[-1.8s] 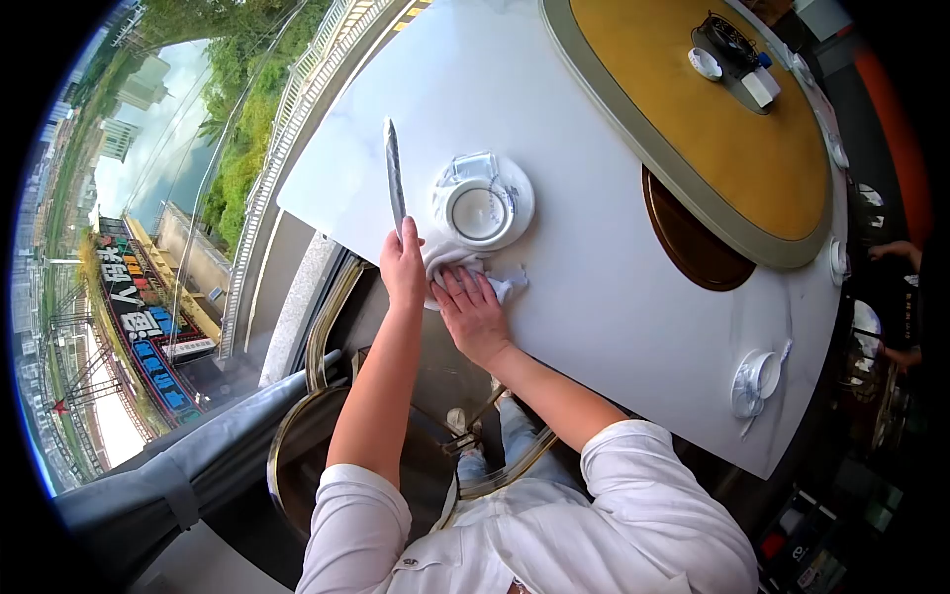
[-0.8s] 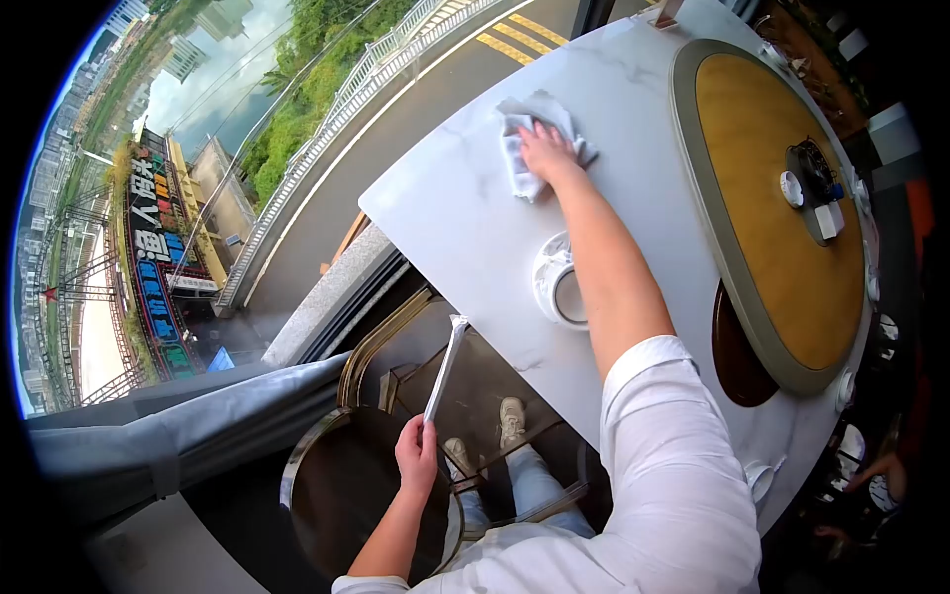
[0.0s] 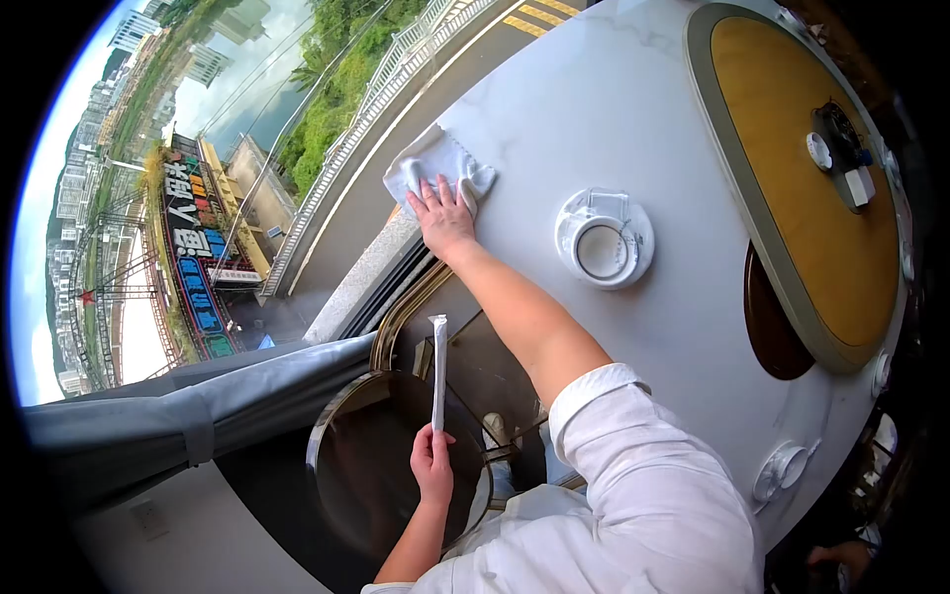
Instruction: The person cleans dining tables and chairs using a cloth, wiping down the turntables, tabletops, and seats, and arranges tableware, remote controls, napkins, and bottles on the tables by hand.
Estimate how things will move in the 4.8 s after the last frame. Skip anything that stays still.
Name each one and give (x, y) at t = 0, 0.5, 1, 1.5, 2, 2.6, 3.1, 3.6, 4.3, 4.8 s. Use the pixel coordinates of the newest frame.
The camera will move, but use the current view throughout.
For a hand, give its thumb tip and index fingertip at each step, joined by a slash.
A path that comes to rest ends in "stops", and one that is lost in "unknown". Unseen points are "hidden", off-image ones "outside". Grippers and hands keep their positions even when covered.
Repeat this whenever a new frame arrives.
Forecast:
white cleaning cloth: (438, 175) (689, 365) (700, 374) (699, 535) outside outside outside outside (866, 507) hidden
wrapped chopsticks: (439, 379) (582, 373) (657, 274) (644, 292) stops
left hand: (438, 432)/(443, 426) (536, 419)/(538, 405) (621, 335)/(631, 304) (566, 493)/(581, 486) (547, 567)/(558, 564) outside outside outside/(781, 592) (870, 517)/(872, 508) unknown
right hand: (422, 216)/(413, 190) (662, 375)/(689, 358) (674, 389)/(696, 372) (714, 531)/(715, 525) outside outside outside outside/(773, 593) (866, 503)/(868, 497) (903, 442)/(902, 438)

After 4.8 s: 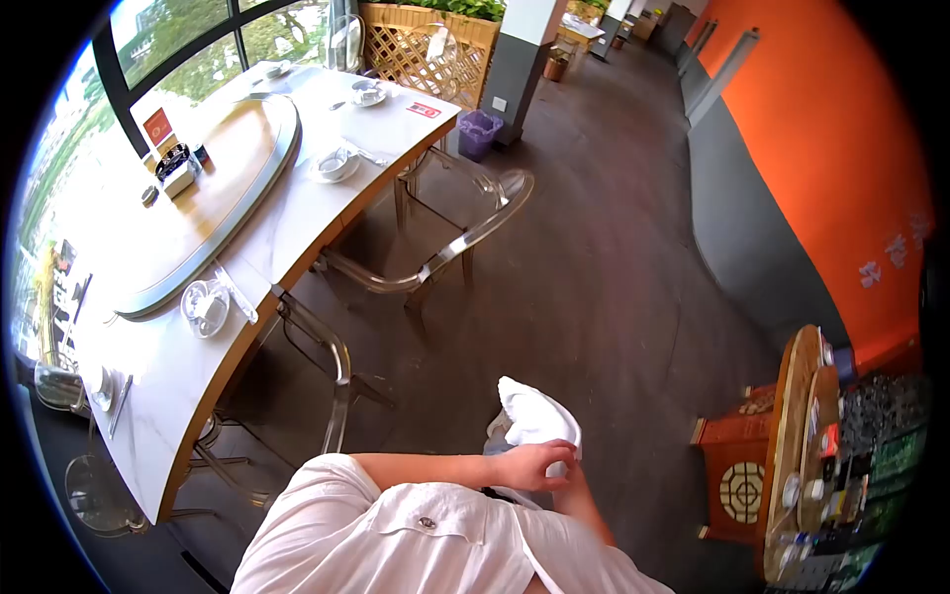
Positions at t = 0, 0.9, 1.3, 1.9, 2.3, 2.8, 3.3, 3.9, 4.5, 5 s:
white cleaning cloth: (537, 417) (537, 113) (432, 109) (378, 129) (348, 130) (341, 133) (334, 136) (307, 159) (290, 247) (317, 159)
wrapped chopsticks: (364, 151) (364, 151) (364, 151) (364, 151) (350, 148) (356, 147) (314, 189) (337, 188) (434, 208) (320, 225)
shrink-wrapped tableware set: (335, 163) (335, 163) (335, 163) (335, 163) (335, 163) (335, 163) (332, 168) (342, 162) (416, 186) (318, 200)
left hand: (565, 477)/(572, 462) (519, 138)/(513, 138) (504, 143)/(498, 148) (413, 142)/(402, 146) (365, 157)/(360, 162) (370, 153)/(366, 156) (330, 167)/(337, 194) (346, 162)/(347, 175) (432, 186)/(435, 201) (321, 200)/(328, 212)
right hand: (530, 421)/(523, 414) (527, 115)/(530, 113) (428, 121)/(422, 113) (375, 138)/(361, 131) (350, 139)/(336, 134) unknown

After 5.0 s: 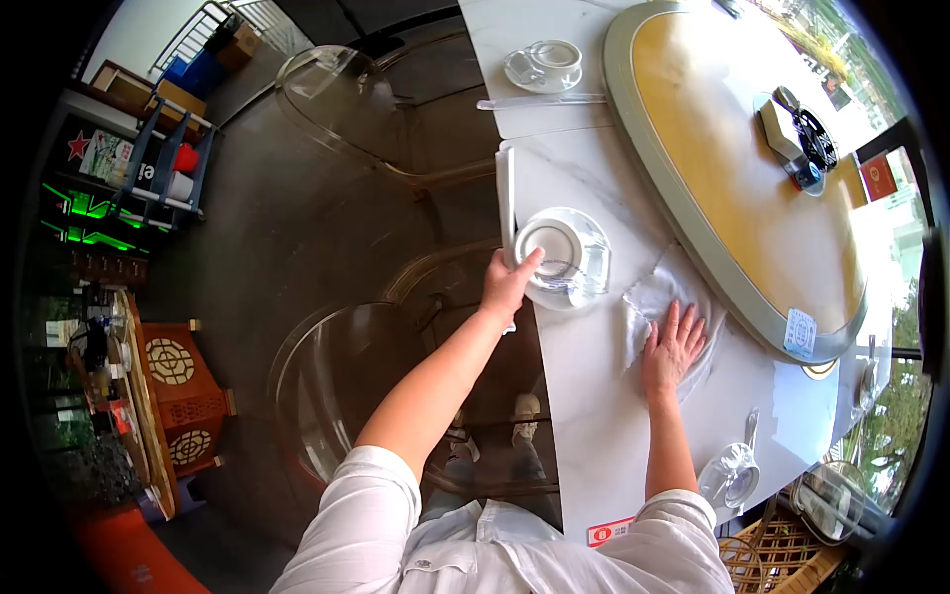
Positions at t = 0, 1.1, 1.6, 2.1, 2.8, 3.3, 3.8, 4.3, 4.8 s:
white cleaning cloth: (671, 327) (656, 446) (695, 400) (620, 490) (646, 531) (674, 520) (722, 521) (772, 444) (754, 460)
wrapped chopsticks: (508, 230) (646, 370) (646, 341) (627, 348) stops
shrink-wrapped tableware set: (561, 257) (617, 305) stops
wrapped chopsticks: (748, 453) (748, 453) (748, 453) (748, 453) (748, 453) (748, 453) (764, 473) (658, 497) (643, 511)
shrink-wrapped tableware set: (729, 478) (729, 478) (729, 478) (729, 478) (729, 478) (729, 478) (729, 478) (725, 479) (698, 493)
left hand: (540, 252)/(526, 256) (605, 389)/(614, 365) (614, 372)/(611, 358) (576, 473)/(575, 471) (508, 577)/(505, 577) (733, 527)/(740, 522) (775, 505)/(783, 502) (719, 471)/(696, 468) (700, 499)/(683, 477)
right hand: (656, 324)/(679, 301) (625, 453)/(651, 434) (679, 389)/(706, 374) (595, 501)/(616, 483) (636, 538)/(652, 525) (660, 548)/(677, 535) (703, 527)/(725, 513) (755, 453)/(773, 438) (727, 469)/(746, 453)

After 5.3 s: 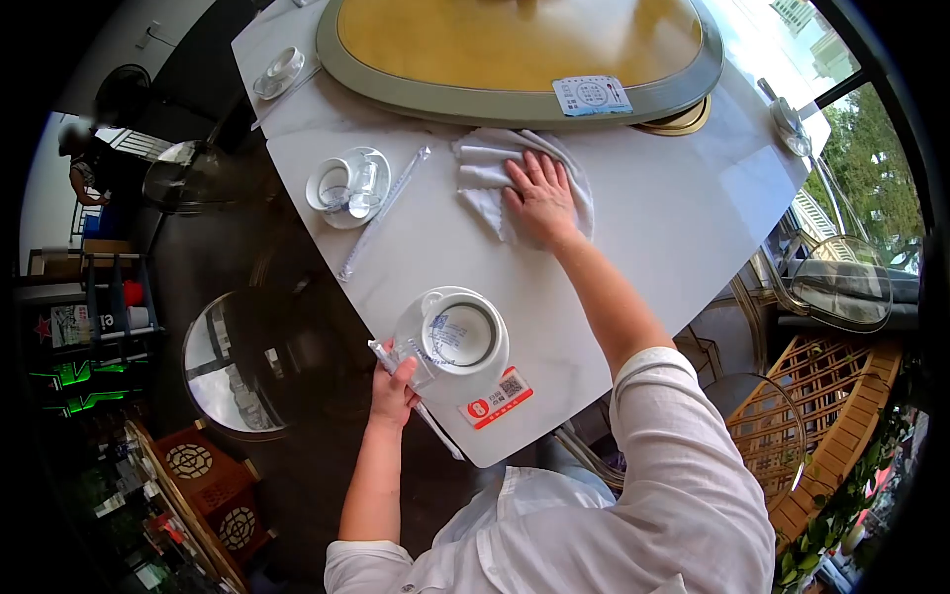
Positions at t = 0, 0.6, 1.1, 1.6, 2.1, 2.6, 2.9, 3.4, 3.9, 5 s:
white cleaning cloth: (522, 181) (710, 226) (654, 303) (650, 335) (704, 223) (710, 217) stops
wrapped chopsticks: (416, 399) (525, 347) (484, 349) (673, 243) (613, 269) (615, 278) stops
shrink-wrapped tableware set: (451, 342) (577, 284) (568, 281) stops
transparent armchair: (705, 416) (705, 416) (705, 416) (705, 416) (705, 416) (705, 416) (702, 423) (690, 414) (689, 427) (707, 426)
left hand: (415, 355)/(410, 334) (556, 285)/(534, 282) (532, 290)/(499, 289) (683, 296)/(705, 285) (632, 316)/(645, 288) (614, 389)/(631, 369) (563, 498)/(573, 486) (610, 502)/(611, 489) (646, 506)/(647, 494) (744, 452)/(725, 447)
right hand: (513, 190)/(518, 161) (702, 227)/(721, 212) (624, 343)/(637, 314) (641, 364)/(648, 339) (681, 225)/(688, 202) (805, 320)/(815, 302) (810, 472)/(814, 465) (788, 476)/(789, 466) (791, 475)/(795, 463) (805, 415)/(805, 404)

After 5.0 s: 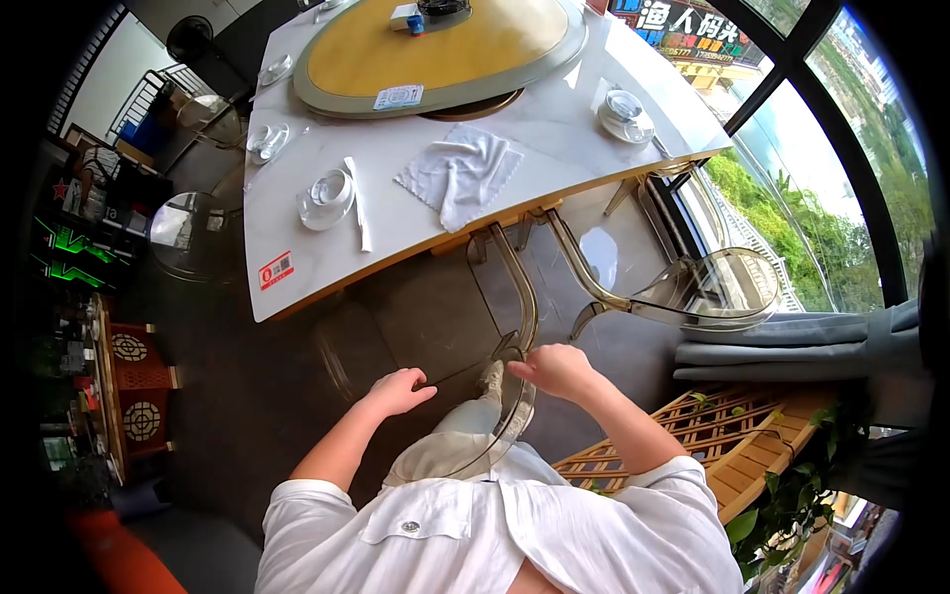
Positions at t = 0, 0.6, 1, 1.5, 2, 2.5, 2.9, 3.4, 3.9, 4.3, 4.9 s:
white cleaning cloth: (460, 174) (461, 172) (529, 129) (577, 147) (586, 136) (619, 114) (619, 114) (619, 114) (619, 114) (619, 114) (659, 111)
wrapped chopsticks: hidden (643, 121) (643, 121) (643, 121) (643, 121) (643, 121) (641, 122) (643, 119) (581, 108) (531, 154) (532, 151)
shrink-wrapped tableware set: (625, 116) (625, 116) (625, 116) (625, 116) (625, 116) (625, 116) (625, 117) (633, 110) (574, 105) (516, 149) (543, 138)
left hand: (434, 390)/(423, 381) (472, 344)/(462, 336) (481, 360)/(469, 358) (482, 360)/(470, 356) (582, 281)/(567, 276) (634, 141)/(614, 134) (607, 110)/(588, 113) (622, 113)/(603, 116) (567, 102)/(539, 113) (498, 149)/(478, 163) (525, 133)/(509, 146)
right hand: (510, 364)/(536, 367) (463, 164)/(461, 143) (511, 141)/(527, 124) (574, 163)/(578, 144) (587, 148)/(585, 131) (642, 101)/(653, 106) (633, 101)/(637, 118) (641, 95)/(641, 111) (581, 85)/(582, 98) (522, 125)/(531, 135) (640, 110)/(641, 101)

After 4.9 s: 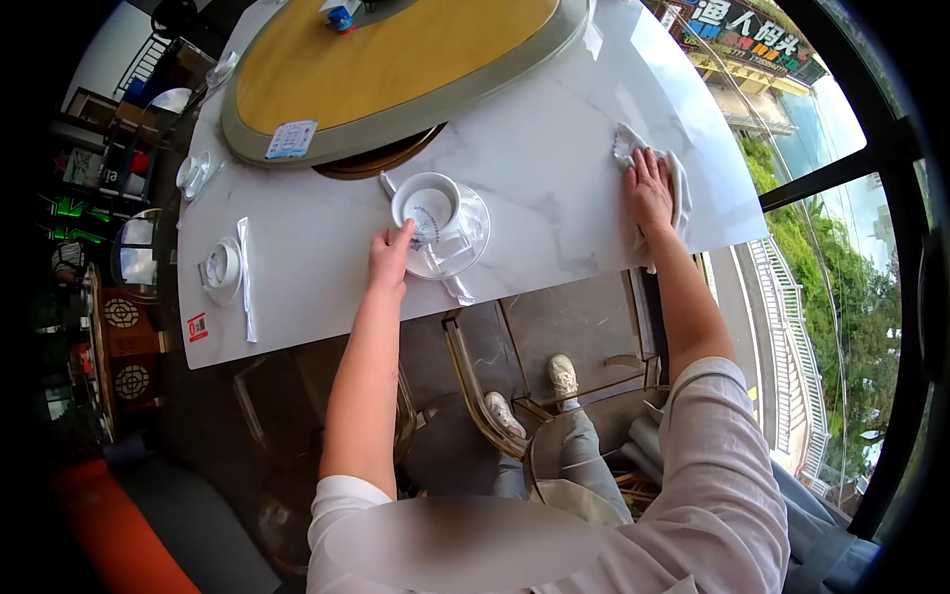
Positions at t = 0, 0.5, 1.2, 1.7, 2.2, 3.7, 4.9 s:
white cleaning cloth: (652, 186) (677, 195) (703, 213) (753, 222) (682, 178) (657, 61) (689, 81)
wrapped chopsticks: (425, 241) (441, 231) stops
shrink-wrapped tableware set: (439, 224) (496, 202) stops
left hand: (410, 220)/(400, 226) (471, 201)/(436, 211) (498, 350)/(484, 332) (570, 531)/(546, 522) (560, 528)/(538, 518) (563, 527)/(537, 522) (562, 531)/(534, 525)
right hand: (625, 171)/(634, 152) (648, 178)/(660, 160) (660, 207)/(666, 181) (735, 201)/(744, 187) (603, 195)/(588, 171) (621, 53)/(616, 39) (676, 59)/(682, 54)

